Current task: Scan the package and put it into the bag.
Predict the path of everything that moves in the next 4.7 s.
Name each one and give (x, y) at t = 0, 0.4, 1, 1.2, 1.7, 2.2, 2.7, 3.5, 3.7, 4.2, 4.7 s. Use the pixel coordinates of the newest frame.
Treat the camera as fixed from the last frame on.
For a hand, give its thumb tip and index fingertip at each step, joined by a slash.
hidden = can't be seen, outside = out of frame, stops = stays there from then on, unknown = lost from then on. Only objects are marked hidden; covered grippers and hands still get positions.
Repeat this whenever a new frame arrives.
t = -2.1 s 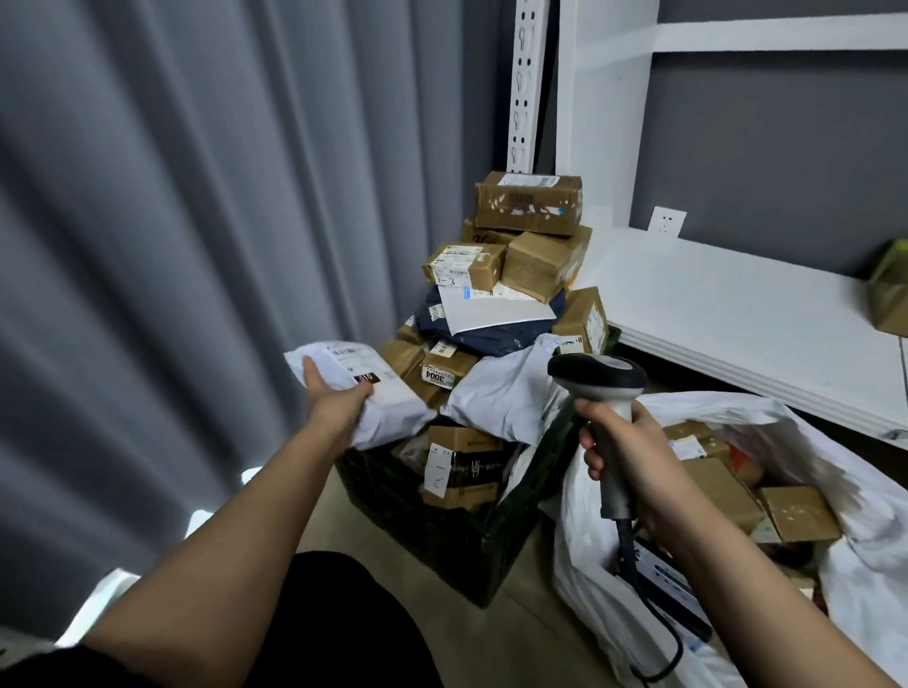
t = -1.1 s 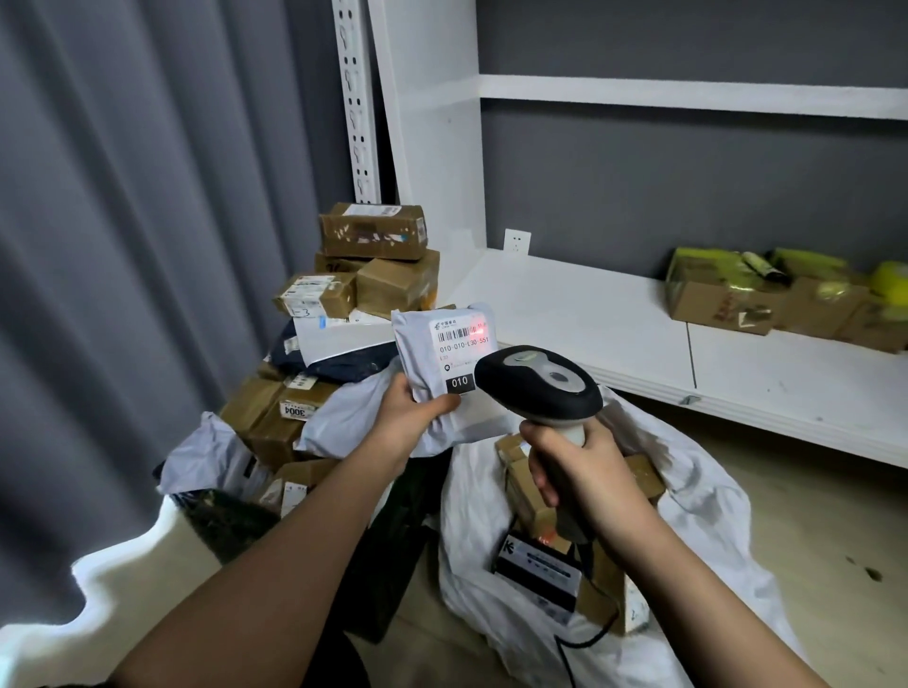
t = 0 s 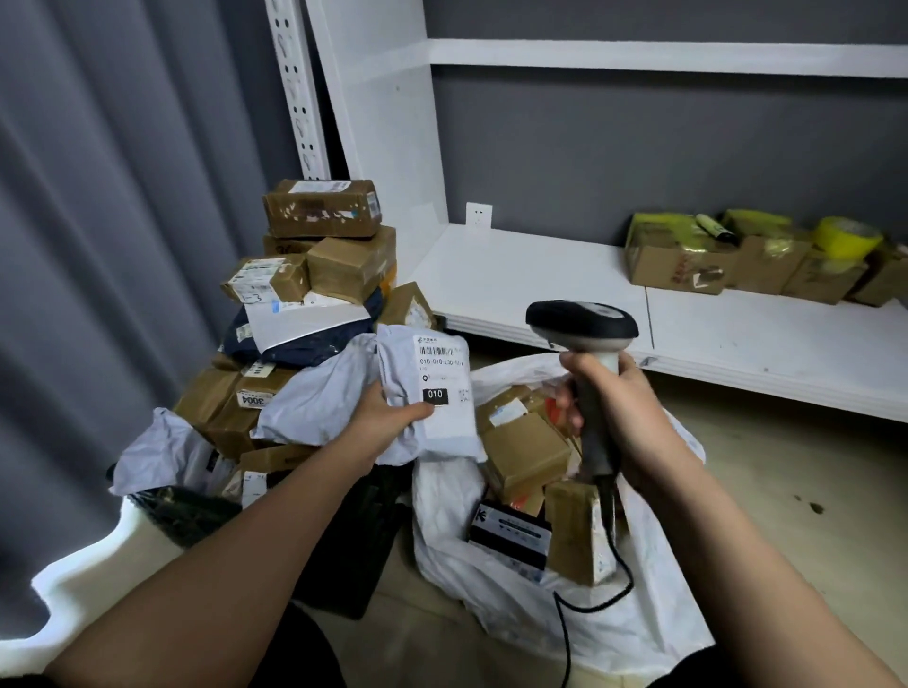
handheld barcode scanner: (587, 360) (693, 388) (722, 388) (711, 384) (575, 357) (431, 377) (447, 373) (513, 347) (525, 347) (478, 362) (459, 374)
grey poly mailer labelled 010: (428, 393) (540, 399) (590, 409) (591, 394) (585, 398) (576, 404) stops
grey poly mailer labelled 231: (318, 397) (318, 397) (318, 397) (318, 397) (318, 397) (344, 389) (353, 391) (429, 345) (442, 347) (380, 339) (363, 332)
left hand: (428, 408)/(415, 389) (524, 423)/(504, 383) (548, 383)/(531, 394) (560, 380)/(538, 388) (451, 365)/(450, 376) (336, 404)/(274, 372) (352, 399)/(311, 373) (391, 361)/(416, 356) (416, 355)/(440, 359) (398, 390)/(386, 370) (393, 380)/(381, 357)
right hand: (558, 353)/(573, 355) (665, 380)/(674, 381) (697, 378)/(706, 382) (689, 375)/(697, 379) (548, 349)/(559, 355) (404, 374)/(424, 376) (421, 370)/(438, 375) (457, 346)/(487, 326) (471, 344)/(507, 326) (449, 363)/(467, 394) (429, 380)/(451, 418)

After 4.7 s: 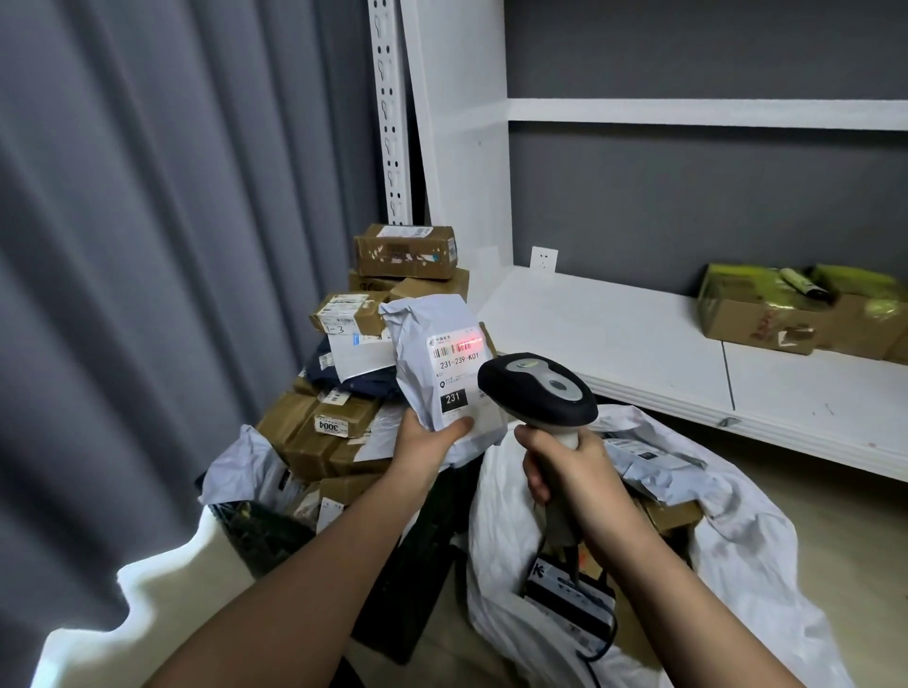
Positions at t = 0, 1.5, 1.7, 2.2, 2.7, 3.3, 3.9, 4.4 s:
handheld barcode scanner: (548, 426) (740, 466) (713, 460) (698, 465) (590, 437) (525, 431) (605, 431) (649, 411)
grey poly mailer labelled 231: (443, 372) (522, 451) (504, 457) (526, 485) (528, 498) stops
small white bubble mailer: (380, 433) (380, 433) (380, 433) (380, 433) (380, 433) (412, 412) (507, 375) (541, 403)
left hand: (470, 422)/(461, 399) (529, 506)/(499, 470) (510, 510)/(485, 467) (550, 540)/(525, 507) (490, 446)/(486, 446) (400, 434)/(402, 421) (465, 399)/(469, 376) (505, 417)/(514, 411)
right hand: (515, 428)/(540, 470) (710, 454)/(717, 455) (686, 449)/(693, 450) (670, 456)/(678, 455) (567, 427)/(574, 432) (500, 423)/(511, 426) (557, 409)/(573, 407) (604, 411)/(620, 401)

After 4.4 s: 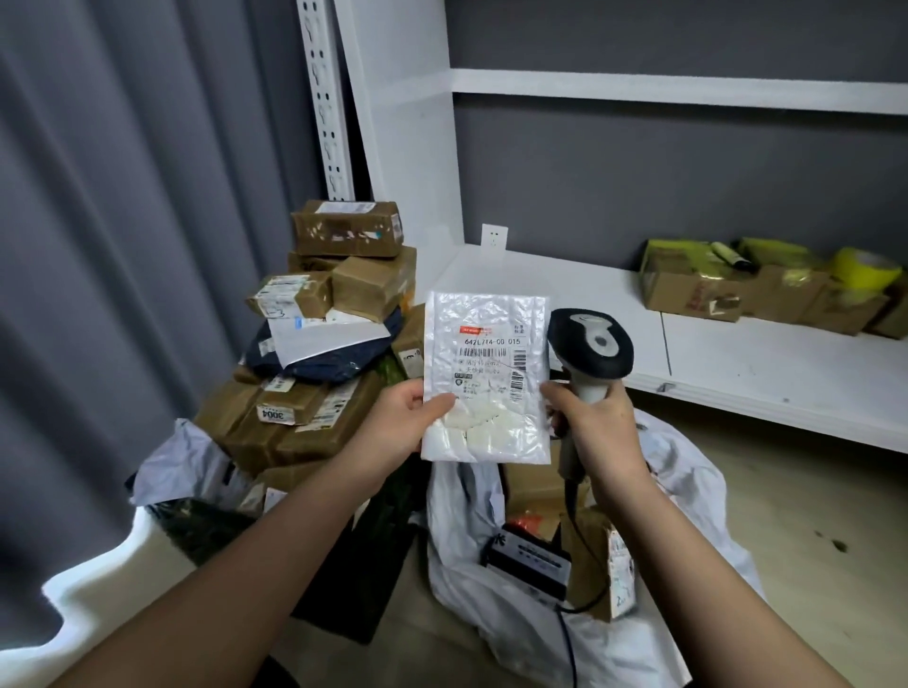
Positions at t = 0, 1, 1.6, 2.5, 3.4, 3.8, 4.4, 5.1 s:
handheld barcode scanner: (587, 379) (519, 413) (706, 434) (698, 451) (424, 430) (443, 425) (537, 399) (564, 368)
small white bubble mailer: (487, 377) (434, 362) (520, 460) (565, 570) stops
flat pale grey poly mailer: (399, 435) (399, 435) (399, 435) (399, 435) (376, 451) (367, 431) (431, 345) (419, 348)
left hand: (450, 393)/(459, 387) (417, 388)/(422, 378) (497, 459)/(494, 462) (532, 480)/(523, 467) (376, 474)/(354, 465) (344, 411)/(343, 403) (335, 348)/(357, 340) (371, 371)/(376, 364)
right hand: (546, 381)/(561, 371) (489, 416)/(508, 438) (675, 420)/(680, 423) (673, 439)/(674, 444) (399, 423)/(413, 428) (418, 415)/(433, 422) (488, 381)/(488, 383) (526, 373)/(532, 381)

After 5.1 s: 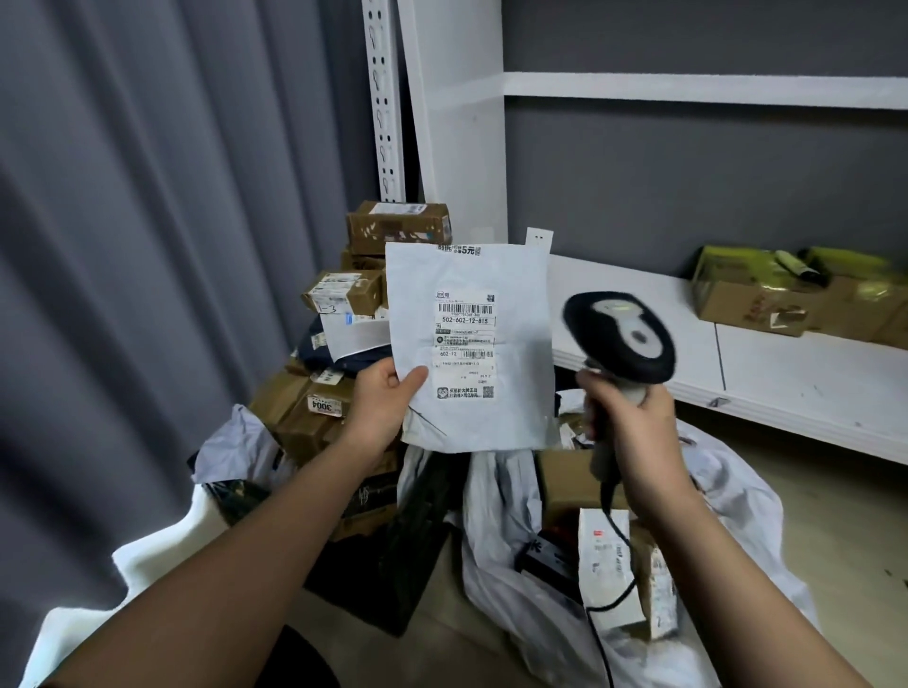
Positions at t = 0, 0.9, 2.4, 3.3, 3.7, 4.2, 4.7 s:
handheld barcode scanner: (619, 374) (551, 405) (755, 430) (510, 409) (531, 408) (542, 409) (605, 397)
flat pale grey poly mailer: (470, 348) (458, 336) (573, 458) (536, 447) stops
large white bubble mailer: (411, 471) (411, 471) (411, 471) (411, 471) (430, 426) (429, 371) (464, 328)
left hand: (420, 369)/(425, 362) (423, 361)/(428, 354) (551, 473)/(552, 471) (400, 427)/(385, 421) (413, 406)/(411, 417) (398, 349)/(394, 370) (396, 333)/(404, 322)
right hand: (578, 378)/(585, 387) (521, 411)/(528, 428) (718, 420)/(731, 428) (486, 410)/(494, 412) (505, 402)/(515, 408) (512, 406)/(519, 409) (558, 385)/(581, 382)

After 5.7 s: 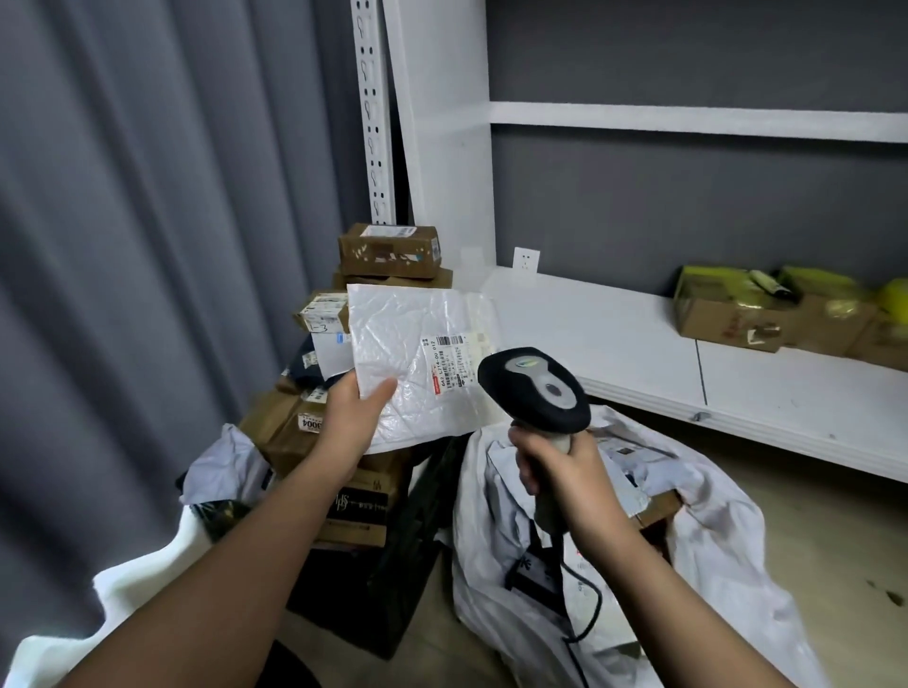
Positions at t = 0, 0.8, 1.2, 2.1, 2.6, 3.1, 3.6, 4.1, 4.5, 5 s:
handheld barcode scanner: (541, 424) (550, 429) (556, 428) (765, 439) (659, 441) (486, 455) (488, 451) (586, 432) (588, 425) (607, 408)
large white bubble mailer: (423, 365) (425, 362) (428, 363) (626, 484) (601, 481) stops
small cardboard box with black tape: (357, 508) (357, 508) (357, 508) (357, 508) (357, 508) (348, 502) (371, 451) (508, 403) (524, 488) (465, 400)
left hand: (393, 375)/(393, 362) (393, 372)/(393, 360) (395, 373)/(394, 361) (542, 499)/(525, 505) (526, 482)/(519, 461) (348, 492)/(296, 457) (365, 462)/(357, 410) (481, 443)/(507, 426) (499, 429)/(488, 406) (445, 416)/(441, 410)
right hand: (509, 431)/(524, 452) (517, 430)/(534, 455) (524, 426)/(529, 437) (733, 421)/(741, 428) (628, 426)/(634, 429) (460, 448)/(472, 458) (456, 447)/(463, 464) (541, 401)/(533, 402) (543, 446)/(556, 433) (575, 399)/(584, 408)

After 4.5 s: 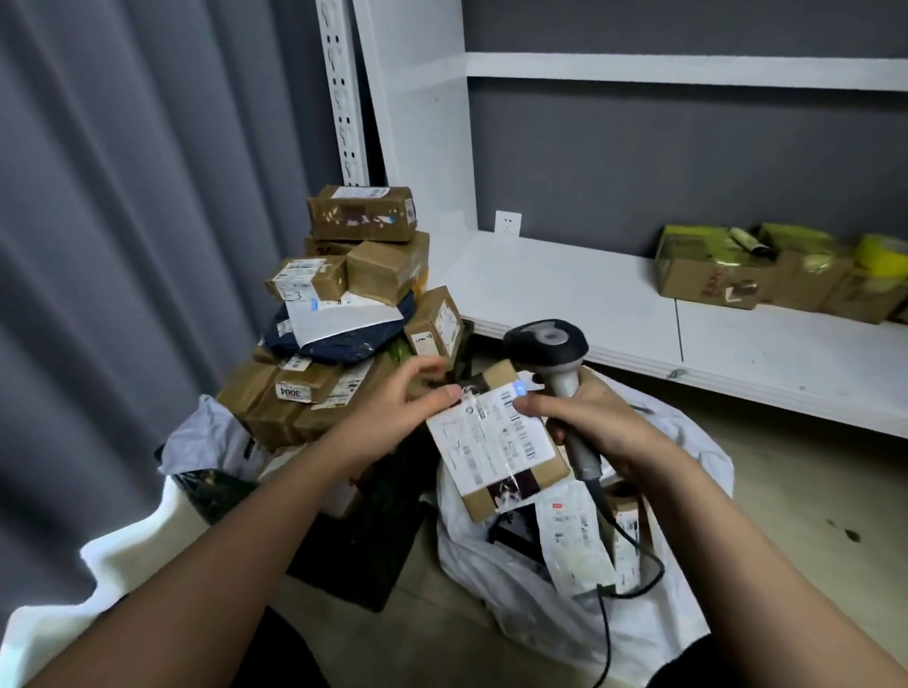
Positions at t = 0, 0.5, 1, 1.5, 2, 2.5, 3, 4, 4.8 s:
handheld barcode scanner: (559, 379) (577, 361) (526, 381) (517, 388) (602, 383) (754, 449) (732, 427) (412, 403) (366, 416)
small cardboard box with black tape: (495, 441) (437, 359) (425, 339) (419, 338) (464, 379) (621, 535) (599, 525) hidden (493, 495)
crumpled grey poly mailer: (209, 440) (209, 440) (209, 440) (209, 440) (209, 440) (209, 440) (215, 437) (228, 431) (251, 444)
left hand: (469, 385)/(461, 364) (419, 376)/(416, 371) (415, 366)/(402, 351) (409, 364)/(400, 352) (447, 391)/(429, 380) (602, 546)/(590, 535) (577, 548)/(567, 541) (217, 435)/(175, 415) (225, 433)/(207, 437)
right hand: (514, 401)/(527, 387) (545, 353)/(555, 362) (496, 386)/(512, 400) (488, 395)/(507, 409) (569, 377)/(578, 382) (719, 438)/(728, 441) (698, 419)/(708, 421) (384, 399)/(398, 405) (338, 415)/(352, 421)

